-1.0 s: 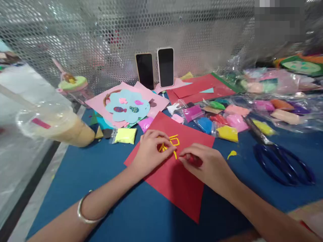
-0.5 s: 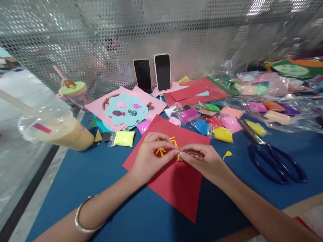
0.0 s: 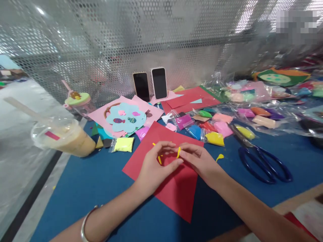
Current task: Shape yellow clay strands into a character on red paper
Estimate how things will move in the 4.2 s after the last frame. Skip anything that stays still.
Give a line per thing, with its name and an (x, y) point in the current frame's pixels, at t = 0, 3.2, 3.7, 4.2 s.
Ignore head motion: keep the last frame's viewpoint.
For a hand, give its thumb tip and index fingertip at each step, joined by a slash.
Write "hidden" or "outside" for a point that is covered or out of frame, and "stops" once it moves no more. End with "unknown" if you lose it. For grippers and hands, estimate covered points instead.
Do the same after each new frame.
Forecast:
blue-handled scissors: (253, 152) (250, 207) (258, 204) (269, 193)
short yellow clay strand: (179, 153) (229, 159) (221, 155) (217, 152)
left hand: (181, 159)/(175, 148) (231, 160)/(232, 159) (226, 157)/(224, 157) (220, 153)/(220, 153)
right hand: (178, 151)/(177, 151) outside outside (267, 168)/(246, 193)

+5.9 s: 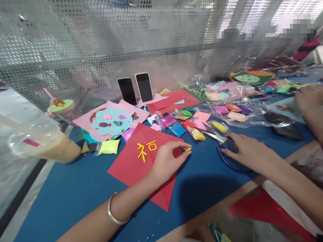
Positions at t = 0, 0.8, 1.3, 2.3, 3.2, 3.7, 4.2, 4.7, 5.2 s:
short yellow clay strand: (189, 149) (176, 145) (173, 151) (168, 151) (168, 148) (167, 146) (167, 148) (170, 153) (169, 152)
left hand: (190, 152)/(192, 149) (183, 149)/(177, 147) (176, 147)/(174, 149) (168, 147)/(169, 150) (167, 150)/(167, 147) (164, 148)/(166, 146) (165, 149)/(165, 150) (170, 155)/(170, 153) (168, 152)/(168, 152)
right hand: (222, 146)/(225, 137) (195, 155)/(192, 155) (172, 156)/(171, 154) (168, 153)/(168, 154) (169, 152)/(168, 152) (170, 154)/(165, 149) (171, 152)/(169, 149) (171, 152)/(171, 154) (175, 154)/(173, 152)

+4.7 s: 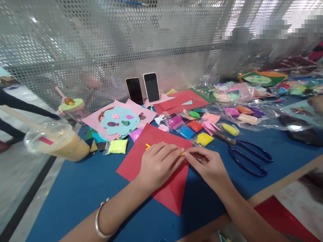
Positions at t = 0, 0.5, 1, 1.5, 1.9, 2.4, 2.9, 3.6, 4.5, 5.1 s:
short yellow clay strand: (183, 154) (181, 153) (178, 152) (177, 152) (175, 151) (166, 158) (161, 159) stops
left hand: (182, 157)/(183, 154) (181, 153)/(181, 153) (179, 152)/(179, 151) (178, 152)/(179, 153) (178, 150)/(181, 157) (148, 154)/(153, 158) (153, 169)/(159, 165) (157, 172)/(164, 164) stops
right hand: (184, 153)/(183, 156) (188, 155)/(185, 153) (189, 157)/(183, 152) (191, 155)/(185, 151) (178, 156)/(174, 151) (167, 155)/(168, 157) (162, 154)/(165, 158) (168, 154)/(166, 158) (177, 160)/(164, 160) (169, 155)/(164, 155)

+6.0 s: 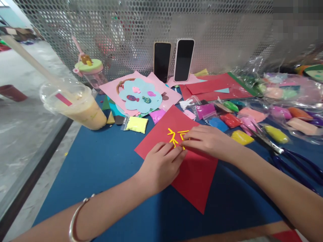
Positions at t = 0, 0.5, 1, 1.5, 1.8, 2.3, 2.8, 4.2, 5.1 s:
short yellow clay strand: (184, 148) (194, 149) (192, 150) (188, 153) (191, 154) (190, 160) hidden hidden (185, 141)
left hand: (179, 160)/(186, 153) (178, 158)/(184, 154) (182, 159)/(191, 155) (188, 156)/(190, 147) (188, 159)/(194, 158) (188, 160)/(191, 159) (188, 158)/(192, 157) (186, 158)/(190, 156) (173, 141)/(180, 135)
right hand: (188, 143)/(183, 144) (197, 142)/(187, 145) (199, 148)/(194, 148) (191, 157)/(192, 155) (190, 165)/(191, 155) (189, 166)/(185, 163) (186, 166)/(183, 161) (185, 163)/(183, 161) (190, 146)/(191, 149)

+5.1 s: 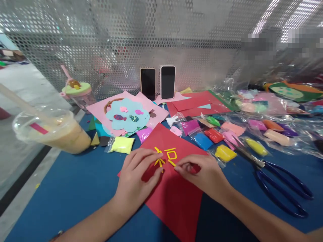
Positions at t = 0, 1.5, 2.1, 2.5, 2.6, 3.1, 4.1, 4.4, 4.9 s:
short yellow clay strand: (172, 163) (174, 172) (173, 171) (172, 167) stops
yellow clay scrap with a tail: (219, 170) (219, 170) (219, 170) (219, 170) (219, 170) (221, 171) (199, 205) (196, 199) (197, 198)
left hand: (158, 165)/(164, 158) (162, 179)/(175, 169) (163, 180)/(175, 170) (161, 176)/(167, 172) (161, 176)/(167, 173) (158, 181)/(166, 177) (192, 213)/(199, 209) (188, 201)/(195, 200) (181, 195)/(188, 197)
right hand: (176, 169)/(178, 171) (178, 172)/(178, 175) (178, 171)/(178, 176) (207, 163)/(198, 163) (223, 165)/(214, 164) (225, 177)/(218, 175) (199, 211)/(206, 205) (203, 203)/(207, 196) (200, 200)/(203, 202)

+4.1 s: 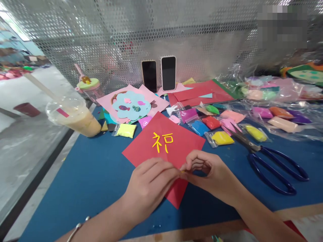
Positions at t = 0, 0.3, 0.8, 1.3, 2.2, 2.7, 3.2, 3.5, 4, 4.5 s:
left hand: (174, 176)/(181, 173) (172, 168)/(177, 166) (166, 163)/(171, 163) (207, 192)/(205, 186) (229, 211)/(215, 178) (220, 206)/(216, 183) (225, 212)/(217, 184) (222, 209)/(217, 183) (230, 211)/(228, 188) (234, 203)/(230, 179)
right hand: (181, 175)/(188, 172) (184, 169)/(190, 166) (183, 168)/(186, 170) (232, 164)/(223, 159) (232, 165)/(222, 160) (231, 166)/(222, 160) (233, 167)/(223, 161) (233, 167)/(224, 160) (232, 168)/(223, 161) (235, 168)/(224, 161)

